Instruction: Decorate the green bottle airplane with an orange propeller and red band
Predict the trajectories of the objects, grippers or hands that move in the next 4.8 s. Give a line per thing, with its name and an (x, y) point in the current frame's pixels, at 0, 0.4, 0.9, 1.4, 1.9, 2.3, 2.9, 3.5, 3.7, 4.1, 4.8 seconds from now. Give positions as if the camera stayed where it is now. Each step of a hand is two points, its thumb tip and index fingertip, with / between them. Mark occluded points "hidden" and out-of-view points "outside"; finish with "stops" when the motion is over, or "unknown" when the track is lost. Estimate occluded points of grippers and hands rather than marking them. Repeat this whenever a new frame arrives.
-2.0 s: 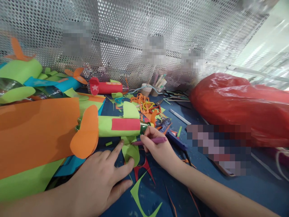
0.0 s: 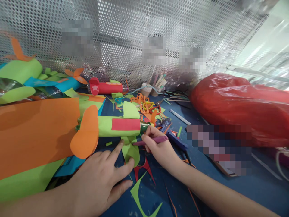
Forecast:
right hand: (142, 136)/(149, 140) (141, 136)/(148, 140) (140, 136)/(147, 141) (139, 136)/(145, 141) (139, 137)/(145, 142) (145, 130)/(147, 137) (137, 137)/(145, 140) (136, 138)/(145, 142) (136, 138)/(145, 142) (138, 138)/(146, 142) (138, 136)/(146, 142)

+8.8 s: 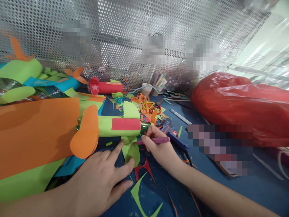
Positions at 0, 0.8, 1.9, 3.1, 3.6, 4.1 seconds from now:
right hand: (142, 136)/(150, 140) (141, 136)/(148, 140) (141, 136)/(149, 140) (136, 141)/(144, 143) stops

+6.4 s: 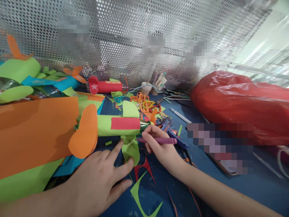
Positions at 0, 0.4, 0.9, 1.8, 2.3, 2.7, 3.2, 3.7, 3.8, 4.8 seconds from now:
right hand: (142, 131)/(146, 138) (139, 135)/(148, 140) (139, 137)/(148, 141) stops

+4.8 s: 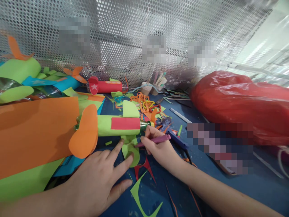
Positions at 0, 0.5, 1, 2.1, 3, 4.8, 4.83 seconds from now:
purple pen: (154, 141) (154, 141) (154, 141) (154, 141) (166, 137) (196, 176) (198, 162)
small green paper scrap: (128, 140) (128, 140) (128, 140) (128, 140) (128, 140) (145, 150) (150, 141)
left hand: (129, 176)/(132, 158) (128, 177)/(132, 158) (127, 177)/(132, 159) (128, 177)/(132, 159) (127, 175)/(132, 158) (159, 142)/(160, 152) (159, 142)/(160, 152)
right hand: (141, 138)/(149, 142) (142, 138)/(149, 141) (142, 138)/(150, 142) (143, 138)/(152, 142) (155, 123)/(158, 133) (165, 151)/(175, 161) (170, 139)/(179, 147)

